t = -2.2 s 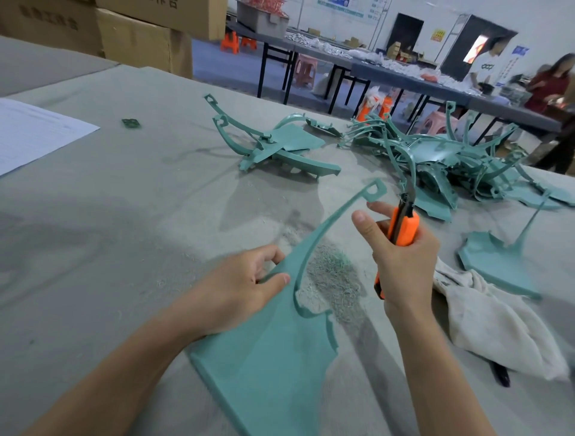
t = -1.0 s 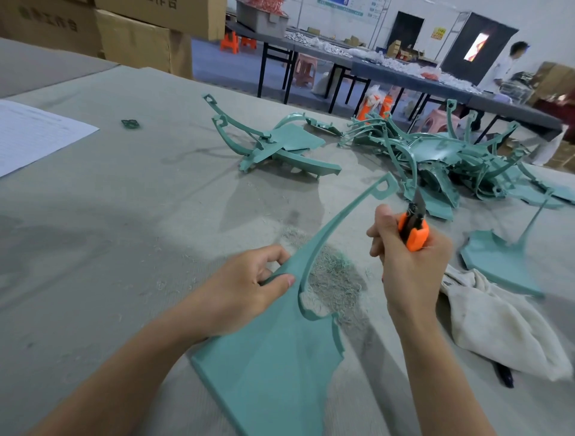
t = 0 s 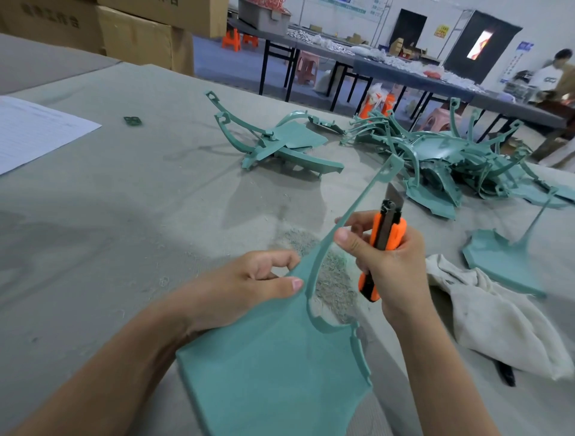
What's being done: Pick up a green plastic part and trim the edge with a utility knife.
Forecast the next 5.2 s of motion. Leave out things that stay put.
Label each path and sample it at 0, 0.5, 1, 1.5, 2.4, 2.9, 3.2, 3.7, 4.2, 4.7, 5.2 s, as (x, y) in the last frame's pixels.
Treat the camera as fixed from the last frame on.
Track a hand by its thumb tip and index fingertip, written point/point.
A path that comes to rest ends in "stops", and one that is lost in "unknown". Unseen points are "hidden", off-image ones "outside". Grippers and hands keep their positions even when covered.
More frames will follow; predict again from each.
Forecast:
green plastic part with long curved arm: (280, 351) (280, 361) (288, 328) (286, 304) (299, 356) (288, 370) (296, 371) (313, 320) (290, 257) (272, 244) (272, 244)
orange utility knife: (385, 241) (429, 232) (366, 243) (358, 255) (340, 286) (321, 297) (325, 294) (360, 267) (372, 260) (382, 259) (395, 237)
left hand: (303, 284)/(304, 292) (308, 295)/(304, 305) (292, 254)/(309, 211) (271, 232)/(264, 228) (225, 188)/(228, 171) (209, 185)/(211, 223) (198, 203)/(214, 225) (241, 194)/(261, 215) (262, 233)/(267, 228) (240, 217)/(248, 209) (241, 217)/(247, 208)
right hand: (332, 233)/(343, 229) (389, 204)/(401, 239) (329, 231)/(324, 243) (329, 229)/(323, 257) (308, 310)/(346, 309) (301, 323)/(349, 310) (304, 319)/(353, 308) (321, 272)/(342, 283) (349, 233)/(349, 229) (363, 222)/(347, 235) (346, 226)/(395, 263)

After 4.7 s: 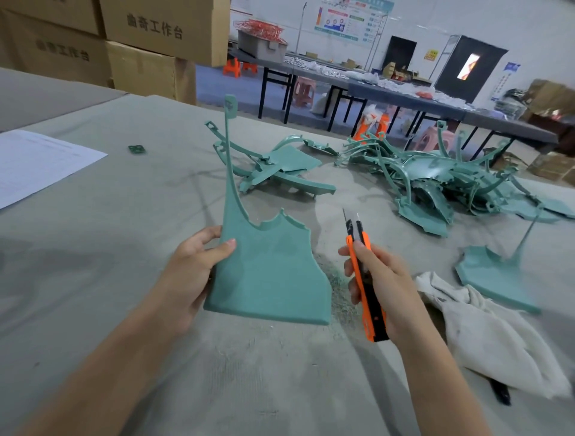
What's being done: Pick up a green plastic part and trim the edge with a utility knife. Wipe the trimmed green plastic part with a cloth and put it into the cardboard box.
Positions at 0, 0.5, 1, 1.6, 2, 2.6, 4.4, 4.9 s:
green plastic part with long curved arm: (267, 265) (266, 265) (267, 266) (266, 267) (268, 272) (264, 265) (263, 269) (265, 277)
orange utility knife: (366, 279) (373, 258) (375, 256) (375, 255) (382, 259) (388, 271) (407, 322) (407, 322)
white cloth: (494, 337) (494, 337) (494, 337) (494, 337) (494, 337) (494, 337) (464, 277) (395, 293)
left hand: (236, 240)/(243, 232) (237, 240)/(242, 231) (237, 240)/(244, 232) (237, 241)/(244, 232) (241, 241)/(246, 233) (235, 235)/(244, 234) (242, 251)/(264, 253) (247, 256)/(269, 260)
right hand: (353, 242)/(339, 255) (335, 247)/(383, 282) (353, 257)/(354, 261) (354, 262)/(347, 250) (351, 252)/(356, 242) (377, 273)/(392, 259) (500, 200)/(488, 191) (389, 299)/(393, 273)

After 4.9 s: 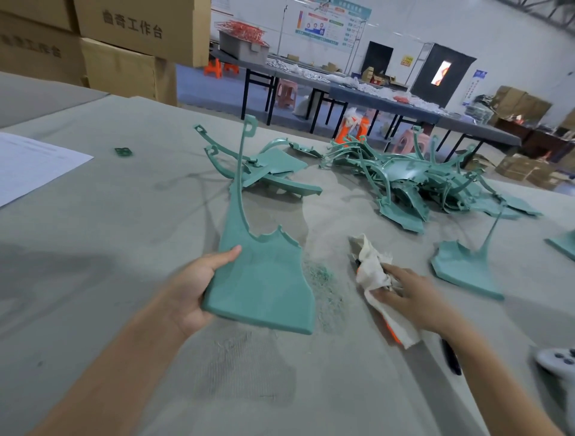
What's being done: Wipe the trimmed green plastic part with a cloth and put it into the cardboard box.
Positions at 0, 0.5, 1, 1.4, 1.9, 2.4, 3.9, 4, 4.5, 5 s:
green plastic part with long curved arm: (261, 274) (269, 267) (256, 255) (260, 192) (268, 266) (271, 260) (259, 211) (261, 211) (264, 217) (258, 221)
orange utility knife: (394, 334) (394, 334) (394, 334) (394, 334) (394, 334) (394, 334) (377, 221) (332, 224) (285, 250) (287, 251)
white cloth: (379, 286) (294, 190) (264, 237) (185, 219) (325, 151) (278, 148) (412, 292) stops
left hand: (243, 255)/(264, 258) (257, 270)/(271, 254) (245, 250)/(254, 233) (248, 261)/(257, 230) (254, 264)/(252, 253) (252, 264)/(250, 255) (241, 234)/(249, 216) (238, 240)/(245, 216) (222, 263)/(236, 231) (236, 255)/(242, 232)
right hand: (373, 292)/(377, 268) (316, 213)/(314, 170) (325, 217)/(307, 224) (238, 238)/(211, 227) (356, 138)/(340, 122) (305, 155)/(304, 146) (355, 227)/(367, 218) (307, 235)/(320, 236) (279, 250)/(296, 277) (280, 247)/(279, 253)

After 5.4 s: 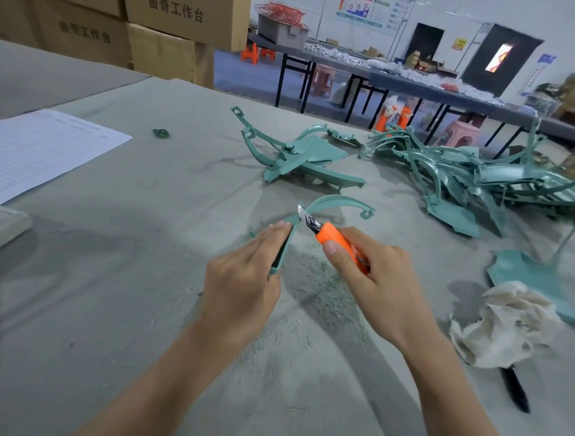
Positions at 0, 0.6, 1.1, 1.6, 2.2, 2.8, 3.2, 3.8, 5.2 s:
orange utility knife: (336, 242) (329, 240) (334, 242) (335, 243) (337, 242) (347, 237) (337, 241) (338, 243) (366, 215)
left hand: (265, 253)/(276, 220) (265, 254)/(277, 220) (264, 260)/(280, 225) (262, 260)/(282, 226) (261, 265)/(286, 228) (262, 264)/(289, 228) (267, 260)/(281, 229) (267, 262)/(280, 230) (277, 234)/(286, 221)
right hand: (329, 240)/(329, 257) (323, 236)/(324, 251) (332, 238)/(333, 261) (330, 241)/(332, 269) (332, 236)/(343, 270) (341, 234)/(351, 270) (333, 237)/(347, 272) (334, 239)/(353, 276) (374, 214)/(354, 241)

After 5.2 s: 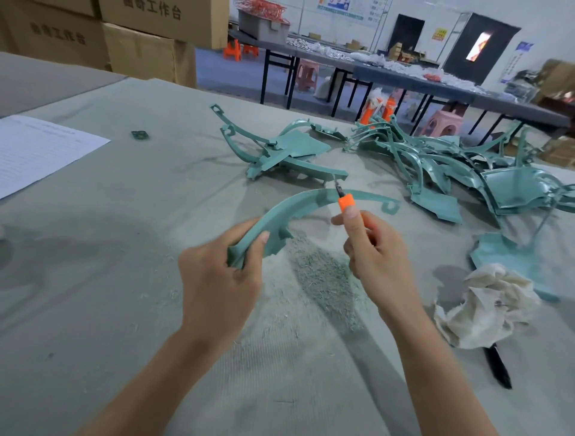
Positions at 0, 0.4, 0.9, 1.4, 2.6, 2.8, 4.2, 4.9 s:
green plastic part with long curved arm: (280, 220) (301, 233) (315, 244) (303, 232) (235, 219) (241, 213) (261, 209) (259, 213)
orange utility knife: (348, 207) (376, 224) (390, 239) (399, 231) (360, 322) (375, 329) stops
white cloth: (486, 307) (486, 307) (486, 307) (486, 307) (486, 307) (486, 307) (393, 170) (423, 164)
left hand: (257, 230)/(265, 217) (281, 241)/(286, 229) (287, 258)/(300, 236) (278, 241)/(287, 224) (194, 201)/(205, 197) (192, 203)/(220, 193) (221, 200)/(240, 190) (220, 201)/(237, 190)
right hand: (352, 205)/(337, 233) (335, 218)/(342, 197) (354, 224)/(353, 227) (355, 219)/(356, 205) (361, 337)/(364, 322) (445, 299)/(462, 275) (374, 125)/(379, 126) (410, 107)/(416, 107)

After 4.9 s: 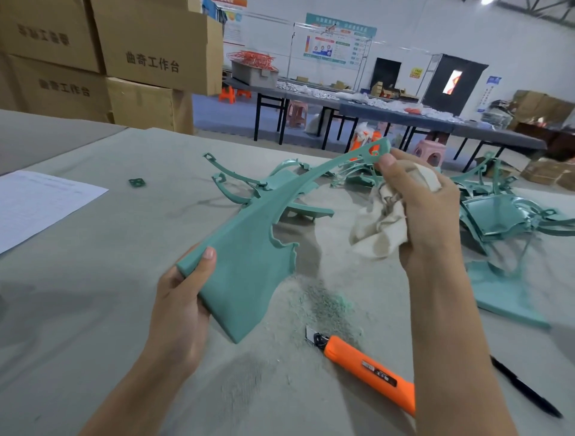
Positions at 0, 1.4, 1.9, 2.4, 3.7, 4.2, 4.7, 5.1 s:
green plastic part with long curved arm: (247, 261) (256, 286) (253, 307) (249, 306) (251, 259) (251, 249) (238, 239) (227, 267)
white cloth: (385, 218) hidden (380, 221) (376, 216) (384, 164) (326, 186) (288, 213) (266, 195)
left hand: (211, 250)/(227, 239) (218, 258)/(239, 254) (232, 268)/(253, 276) (230, 269)/(249, 281) (230, 258)/(241, 246) (238, 262)/(252, 245) (216, 255)/(226, 243) (217, 257)/(216, 283)

